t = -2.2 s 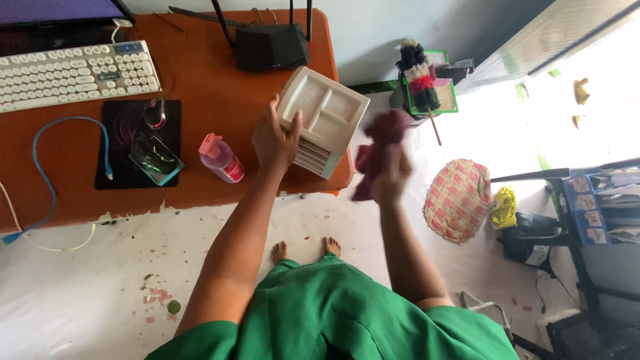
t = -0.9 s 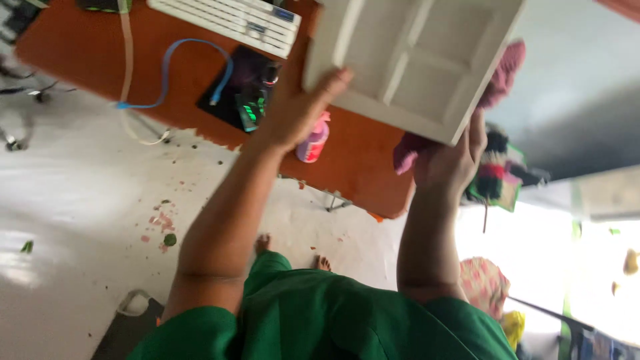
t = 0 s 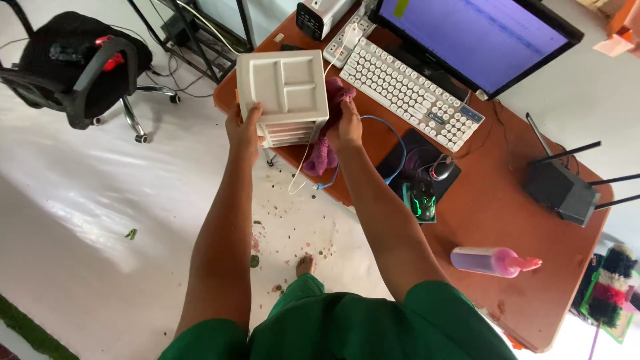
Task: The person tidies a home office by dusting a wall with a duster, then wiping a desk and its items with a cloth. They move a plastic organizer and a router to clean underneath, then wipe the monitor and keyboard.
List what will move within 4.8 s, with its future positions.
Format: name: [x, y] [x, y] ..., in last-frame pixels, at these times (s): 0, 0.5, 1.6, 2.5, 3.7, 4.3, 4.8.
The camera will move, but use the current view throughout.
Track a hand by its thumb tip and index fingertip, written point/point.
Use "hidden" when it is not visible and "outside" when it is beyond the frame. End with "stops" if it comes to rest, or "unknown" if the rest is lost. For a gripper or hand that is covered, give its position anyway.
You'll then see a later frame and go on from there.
white plastic drawer organizer: [283, 95] [266, 68] [255, 102] stops
purple cloth: [330, 120] [381, 91] [418, 254] [403, 221] [447, 245] [518, 274] [438, 234]
pink spray bottle: [490, 262] [490, 262] [437, 296] [419, 260] [356, 159] stops
black mouse in teal packaging: [421, 201] [421, 201] [421, 201] [421, 201] [421, 201] [398, 186] [389, 172]
left hand: [258, 106]/[254, 99] [314, 95]/[280, 58] [426, 252]/[421, 243] [404, 231]/[405, 213] [425, 247]/[435, 229] [404, 214]/[404, 215] [398, 204]/[394, 204]
right hand: [345, 98]/[337, 86] [417, 100]/[415, 80] [446, 283]/[455, 267] [407, 251]/[433, 223] [437, 246]/[468, 241] [508, 258]/[531, 253] [435, 237]/[451, 227]

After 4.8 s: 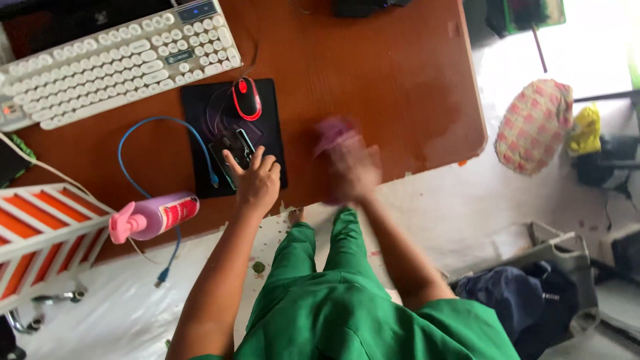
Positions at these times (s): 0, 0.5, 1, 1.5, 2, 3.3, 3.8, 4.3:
purple cloth: [340, 148] [298, 179] [422, 131] [480, 158] [409, 117] [459, 47] outside outside
black router with antennas: [370, 6] [370, 6] [370, 6] [370, 6] [370, 6] outside outside outside
black mouse in teal packaging: [232, 157] [246, 167] stops
left hand: [275, 170]/[274, 172] [294, 165]/[296, 155] [349, 177]/[352, 167] [392, 170]/[394, 161] [346, 134]/[342, 121] [351, 39]/[338, 34] [343, 39]/[340, 34] [374, 6]/[362, 7]
right hand: [341, 154]/[344, 129] [295, 199]/[289, 180] [400, 155]/[404, 137] [500, 135]/[516, 122] [374, 159]/[365, 124] [453, 35]/[458, 18] [367, 4]/outside outside

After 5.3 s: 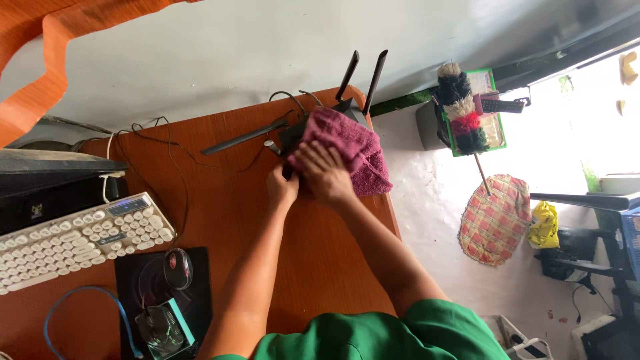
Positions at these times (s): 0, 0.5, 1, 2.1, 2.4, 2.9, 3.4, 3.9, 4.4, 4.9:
purple cloth: [345, 148] [359, 166] [370, 158] [236, 203] [219, 178] [208, 197] [206, 153] [288, 147] [361, 156] [355, 192]
black router with antennas: [320, 135] [326, 136] [318, 142] [192, 103] [168, 90] [143, 78] [140, 70] [146, 77] [179, 98] [160, 101]
left hand: [298, 167]/[290, 162] [299, 168]/[286, 161] [301, 162]/[289, 163] [178, 131]/[181, 122] [158, 121]/[161, 103] [148, 112]/[150, 93] [152, 113]/[152, 93] [154, 120]/[149, 103] [170, 129]/[169, 118] [154, 127]/[155, 112]
right hand: [312, 169]/[305, 148] [314, 183]/[311, 160] [367, 142]/[368, 134] [256, 210]/[251, 209] [216, 189]/[208, 171] [207, 218]/[200, 205] [219, 166]/[208, 149] [298, 158]/[297, 133] [362, 158]/[367, 148] [407, 165]/[409, 148]

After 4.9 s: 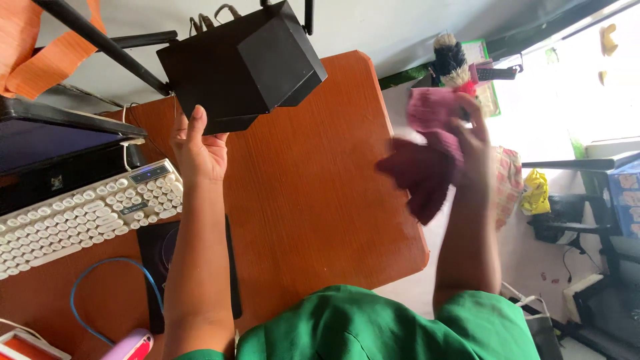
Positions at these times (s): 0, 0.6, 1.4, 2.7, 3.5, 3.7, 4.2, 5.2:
purple cloth: [428, 155] [300, 140] [260, 198] [374, 233] [404, 278] [404, 278] [404, 278] [330, 287]
black router with antennas: [240, 70] [249, 77] [249, 89] [282, 150] [283, 171] stops
left hand: [200, 108]/[198, 93] [207, 120]/[202, 111] [209, 126]/[205, 112] [249, 169]/[246, 158] [456, 296]/[484, 303] [465, 215]/[492, 200] [480, 307]/[472, 290] [315, 225]/[318, 218]
right hand: [442, 138]/[445, 122] [292, 104]/[297, 94] [242, 192]/[234, 171] [350, 214]/[347, 191] [405, 220]/[401, 208] [430, 247]/[426, 238] [565, 300]/[545, 273] [292, 281]/[295, 260]

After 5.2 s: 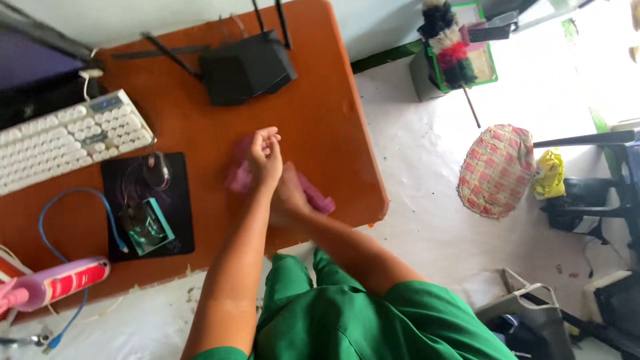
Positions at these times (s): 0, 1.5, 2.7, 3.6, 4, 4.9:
purple cloth: [275, 180] [414, 212] [466, 215] [273, 238] [319, 175] [236, 241]
left hand: [273, 137]/[275, 130] [255, 205]/[259, 195] [429, 253]/[426, 241] [257, 263]/[255, 257] [219, 276]/[216, 270] outside
right hand: [258, 196]/[263, 179] [452, 220]/[440, 193] [518, 219]/[497, 225] [254, 257]/[243, 224] [295, 184]/[288, 159] outside

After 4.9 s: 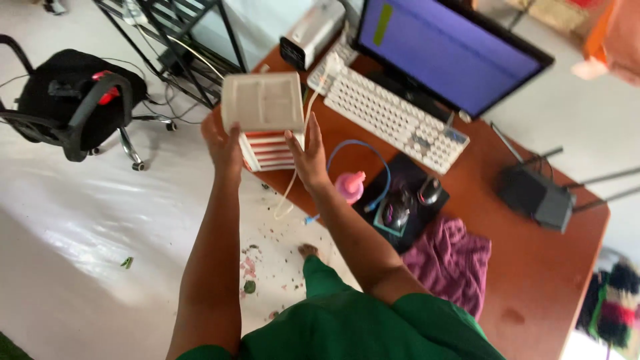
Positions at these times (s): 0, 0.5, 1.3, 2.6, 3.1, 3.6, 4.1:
white plastic drawer organizer: [264, 115] [248, 112] outside [545, 239] [558, 248] stops
black router with antennas: [537, 196] [537, 196] [537, 196] [537, 196] [537, 180] [577, 169] outside
left hand: [240, 120]/[227, 104] [235, 135]/[200, 111] [583, 316]/[563, 247] [465, 186]/[453, 184] [465, 179]/[455, 172] [490, 175]/[482, 162] [544, 158]/[536, 143]
right hand: [287, 131]/[312, 111] [280, 142]/[298, 113] outside [562, 242]/[554, 232] [536, 206]/[529, 203] [559, 192]/[556, 188] [631, 187]/[629, 181]

